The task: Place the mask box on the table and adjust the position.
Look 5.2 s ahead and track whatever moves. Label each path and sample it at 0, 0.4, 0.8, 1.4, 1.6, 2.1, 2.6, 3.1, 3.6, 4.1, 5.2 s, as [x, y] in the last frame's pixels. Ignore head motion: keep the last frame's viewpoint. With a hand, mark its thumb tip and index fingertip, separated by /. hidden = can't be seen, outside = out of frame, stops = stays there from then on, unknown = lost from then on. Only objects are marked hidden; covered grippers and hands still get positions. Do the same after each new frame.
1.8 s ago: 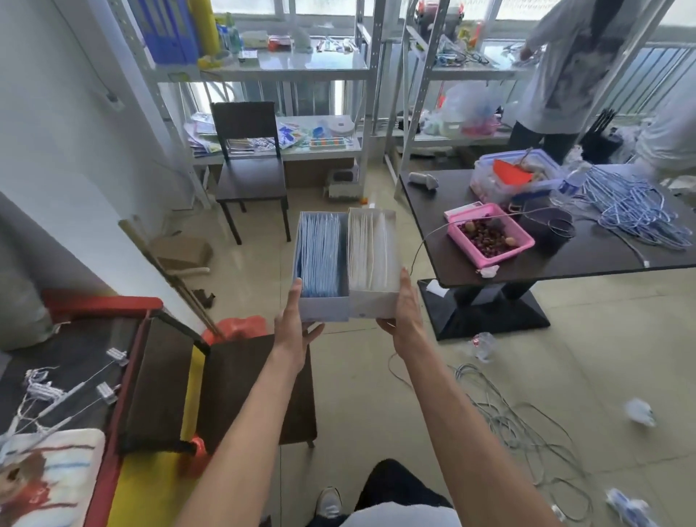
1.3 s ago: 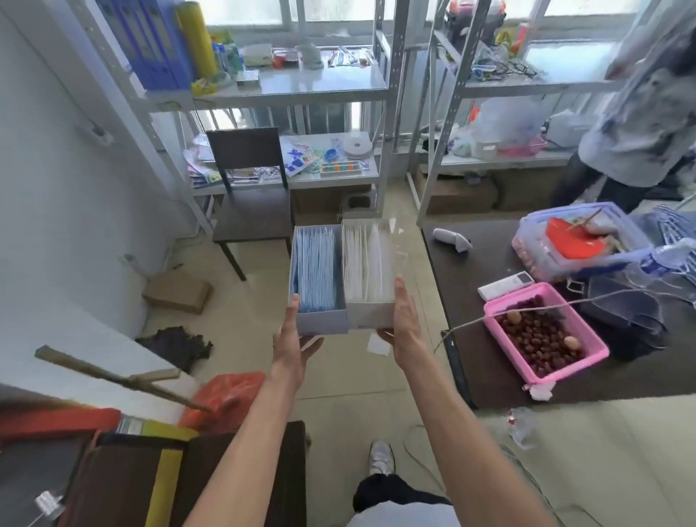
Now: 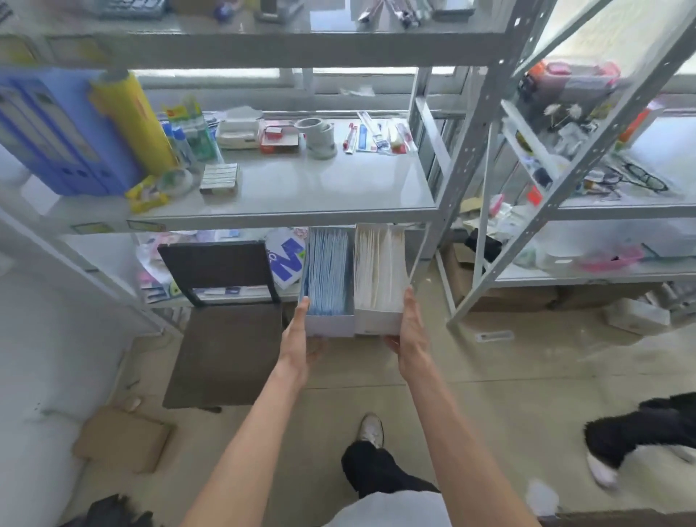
double box of blue and white masks: [355, 277] [355, 201] [369, 174] [396, 176] [396, 177] [396, 178] [402, 181] stops
left hand: [311, 296]/[320, 304] [318, 202]/[324, 219] [332, 168]/[343, 188] [365, 163]/[369, 186] [367, 165]/[368, 194] [369, 177]/[369, 200] [420, 229]/[417, 231] [541, 361]/[532, 359] outside outside unknown
right hand: [410, 285]/[400, 291] [400, 194]/[392, 212] [407, 161]/[410, 185] [435, 179]/[431, 197] [438, 182]/[431, 199] [442, 184]/[430, 194] [489, 226]/[481, 235] [553, 446]/[542, 456] outside outside unknown

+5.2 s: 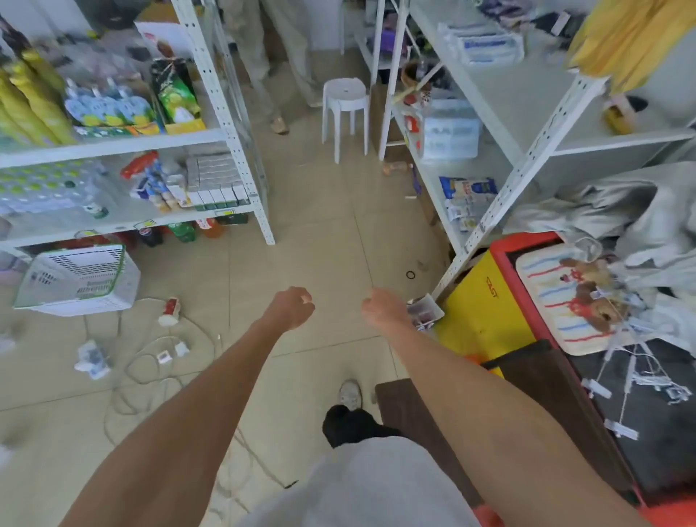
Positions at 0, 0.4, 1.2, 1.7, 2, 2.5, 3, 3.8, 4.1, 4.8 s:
bunch of white and blue mask packets: [484, 46] [484, 46] [484, 46] [484, 46] [484, 46] [484, 46] [479, 46] [453, 117] [424, 168] [379, 393]
left hand: [307, 306]/[309, 303] [318, 207]/[319, 209] [344, 101]/[344, 106] [379, 54]/[377, 62] [400, 40]/[399, 46] [439, 13]/[437, 18] [472, 14]/[458, 33] [438, 96]/[449, 106] [410, 148]/[420, 161] [386, 376]/[379, 391]
right hand: [370, 305]/[372, 304] [367, 211]/[369, 216] [380, 100]/[380, 106] [405, 58]/[404, 68] [421, 46]/[418, 54] [454, 18]/[449, 20] [482, 45]/[495, 58] [454, 97]/[445, 122] [424, 142]/[411, 172] [376, 375]/[353, 380]

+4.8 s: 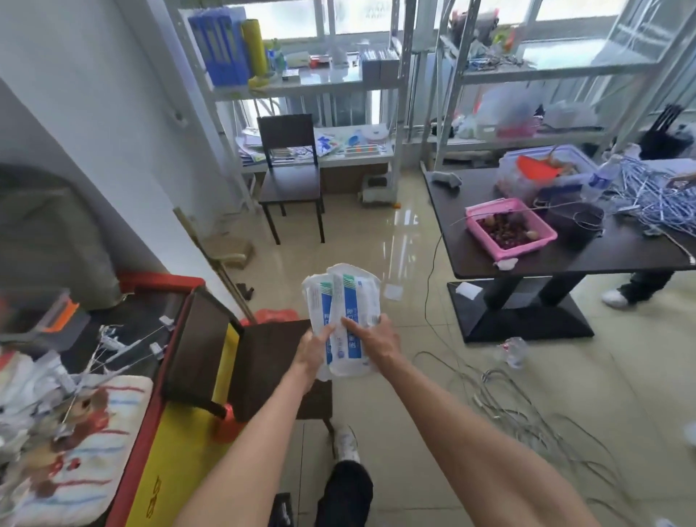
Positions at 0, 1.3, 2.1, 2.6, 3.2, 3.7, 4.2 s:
bunch of white and blue mask packets: [343, 318] [339, 124] [332, 81] [336, 62] [334, 70] stops
left hand: [335, 321]/[342, 319] [338, 127]/[334, 135] [328, 81]/[329, 86] [335, 63]/[333, 67] [331, 72]/[320, 68] [333, 71]/[331, 67] [329, 69]/[327, 69]
right hand: [343, 320]/[361, 321] [340, 113]/[350, 126] [331, 74]/[340, 84] [335, 52]/[347, 69] [341, 71]/[351, 65] [339, 72]/[343, 69] [331, 71]/[335, 67]

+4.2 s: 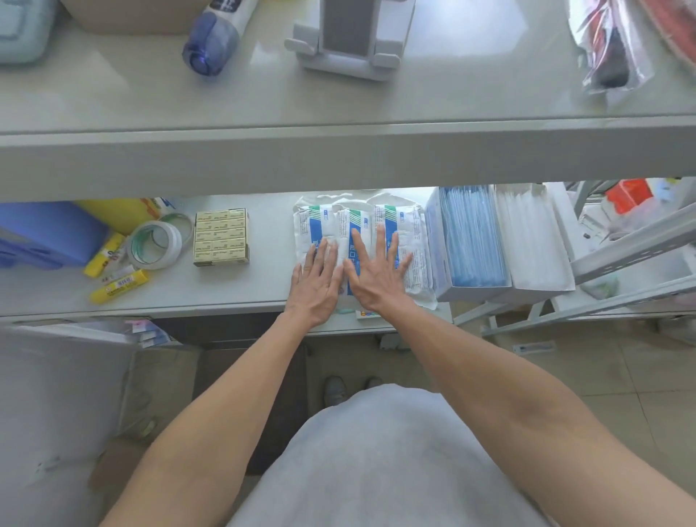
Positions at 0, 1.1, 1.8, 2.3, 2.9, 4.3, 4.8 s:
left hand: [340, 267]/[333, 242] [360, 281]/[353, 249] [452, 249]/[444, 228] [464, 248]/[448, 224] [459, 231]/[442, 222] [478, 237]/[472, 203] [483, 241]/[472, 213]
right hand: [347, 257]/[357, 229] [374, 255]/[385, 231] [464, 262]/[481, 243] [468, 210]/[476, 221] [445, 223]/[450, 234] [486, 214]/[458, 225] [496, 209]/[469, 218]

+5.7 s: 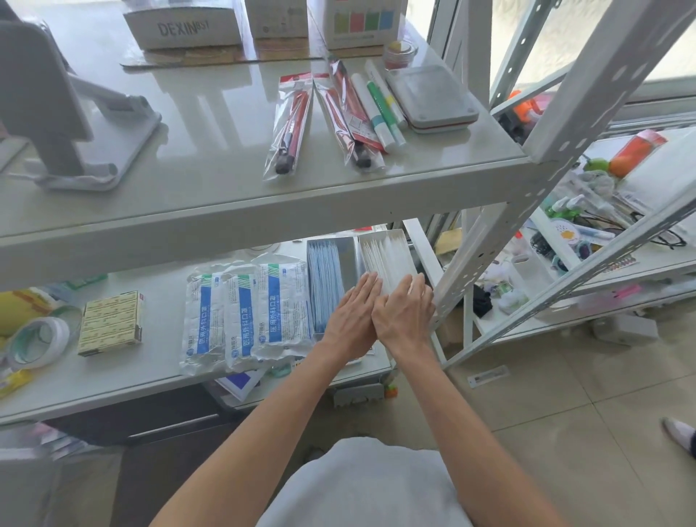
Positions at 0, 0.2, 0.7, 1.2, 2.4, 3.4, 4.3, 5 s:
left hand: [379, 312]/[375, 276] [379, 314]/[377, 276] [372, 301]/[402, 266] [385, 300]/[393, 286] [366, 297]/[361, 265] [393, 279]/[382, 250] [357, 296]/[320, 269] [270, 317]/[240, 301]
right hand: [389, 293]/[408, 280] [388, 294]/[414, 281] [405, 287]/[403, 270] [413, 297]/[420, 280] [385, 259]/[371, 270] [398, 254]/[379, 266] [389, 254]/[392, 265] [408, 257]/[414, 257]

